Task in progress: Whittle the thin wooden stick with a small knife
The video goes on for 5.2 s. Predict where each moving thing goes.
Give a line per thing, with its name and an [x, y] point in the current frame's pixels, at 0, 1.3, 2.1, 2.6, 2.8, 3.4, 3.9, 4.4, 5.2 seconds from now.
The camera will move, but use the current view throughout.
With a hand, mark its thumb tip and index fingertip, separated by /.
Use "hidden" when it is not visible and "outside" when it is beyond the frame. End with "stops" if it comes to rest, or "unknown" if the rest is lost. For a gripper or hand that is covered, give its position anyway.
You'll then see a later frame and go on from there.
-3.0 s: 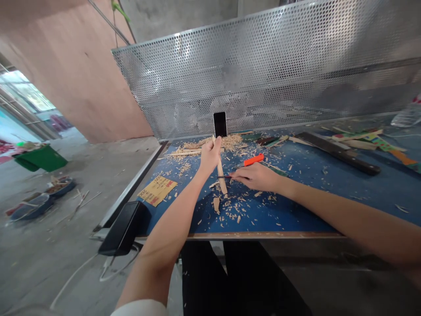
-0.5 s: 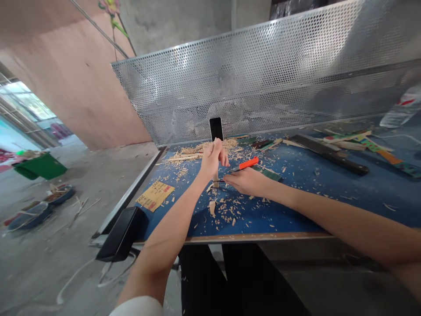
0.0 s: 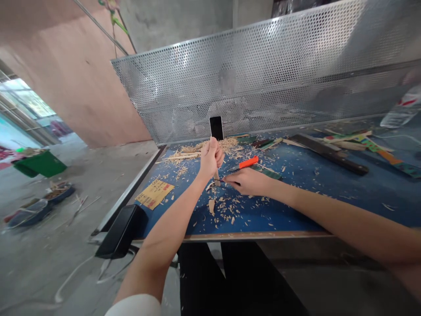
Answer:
thin wooden stick: [215, 166] [214, 165] [211, 164] [211, 165] [209, 166] [211, 165] [204, 164] [207, 168] [207, 169]
left hand: [213, 134]/[215, 152] [215, 132]/[214, 149] [208, 132]/[209, 150] [206, 132]/[207, 149] [205, 132]/[206, 148] [209, 132]/[209, 149] [195, 133]/[200, 148] [199, 133]/[203, 151] [200, 134]/[204, 150]
right hand: [229, 182]/[226, 186] [232, 184]/[230, 187] [227, 182]/[225, 185] [224, 182]/[220, 184] [227, 184]/[223, 185] [229, 188]/[223, 185] [232, 178]/[230, 177] [227, 182]/[229, 182] [222, 183]/[227, 185]

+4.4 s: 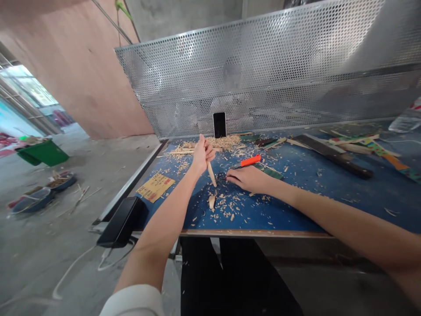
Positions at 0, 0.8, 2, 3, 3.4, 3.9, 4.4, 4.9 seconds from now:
thin wooden stick: [209, 164] [209, 165] [208, 163] [208, 162] [211, 163] [214, 166] [218, 169] [234, 182]
small dark-handled knife: [227, 177] [222, 179] [223, 182] [224, 174] [232, 164] [243, 153] [255, 151] [255, 148]
left hand: [203, 129]/[205, 147] [204, 130]/[207, 146] [204, 130]/[206, 146] [208, 131]/[209, 144] [213, 132]/[214, 145] [213, 133]/[215, 147] [220, 137]/[215, 154] [261, 156]/[246, 165]
right hand: [228, 179]/[230, 179] [223, 181]/[228, 182] [224, 183]/[227, 185] [226, 175]/[224, 175] [230, 164]/[230, 170] [241, 152]/[243, 160] [252, 147]/[259, 153] [247, 152]/[253, 156]

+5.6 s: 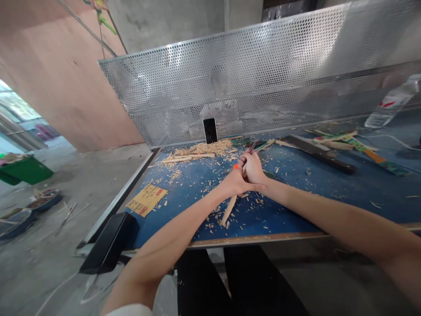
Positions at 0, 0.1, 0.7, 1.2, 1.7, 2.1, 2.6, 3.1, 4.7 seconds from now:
thin wooden stick: [234, 199] [234, 200] [226, 191] [212, 178] [209, 175] stops
small dark-handled knife: [251, 150] [251, 150] [250, 152] [240, 149] [224, 176] [219, 176] [218, 177] [216, 189] [220, 179]
left hand: [268, 192]/[252, 176] [269, 197]/[256, 175] [249, 171]/[235, 173] [213, 143]/[214, 159] [206, 142]/[209, 156] [209, 142]/[210, 157] [209, 142]/[209, 158] [207, 141]/[208, 157] [206, 143]/[206, 159]
right hand: [241, 154]/[247, 155] [240, 156]/[247, 155] [244, 152]/[252, 154] [235, 150]/[237, 153] [222, 179]/[224, 180] [218, 180]/[222, 180] [219, 177]/[224, 178] [217, 189]/[221, 192] [222, 181]/[227, 186]

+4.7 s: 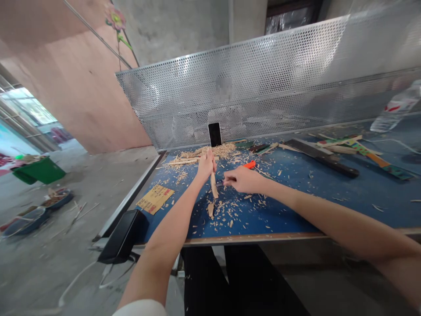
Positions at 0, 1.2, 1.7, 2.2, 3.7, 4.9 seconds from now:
left hand: [212, 146]/[211, 160] [210, 145]/[211, 160] [203, 144]/[204, 159] stops
right hand: [227, 182]/[232, 186] [221, 185]/[225, 188] [224, 180]/[228, 184] [221, 183]/[227, 186] [221, 185]/[226, 189] [223, 186]/[220, 185]

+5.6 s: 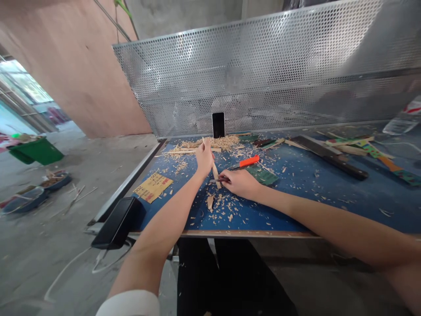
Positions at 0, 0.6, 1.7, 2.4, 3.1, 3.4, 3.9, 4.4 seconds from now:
thin wooden stick: [213, 165] [212, 165] [213, 169] [217, 170] [237, 150] [231, 152] [233, 152] [228, 152]
small dark-handled knife: [221, 179] [221, 177] [224, 172] [226, 170] [239, 151] [239, 149] [240, 151] [250, 144]
left hand: [208, 137]/[210, 152] [207, 135]/[210, 150] [218, 137]/[218, 149] [225, 142]/[230, 147] [238, 147]/[238, 160] [235, 149]/[235, 157] [237, 149]/[236, 159] [236, 156]/[232, 152]
right hand: [223, 181]/[221, 179] [222, 181]/[220, 179] [224, 175]/[225, 176] [221, 173]/[223, 172] [235, 152]/[238, 151] [240, 152]/[241, 160] [240, 155]/[240, 160] [248, 146]/[250, 153]

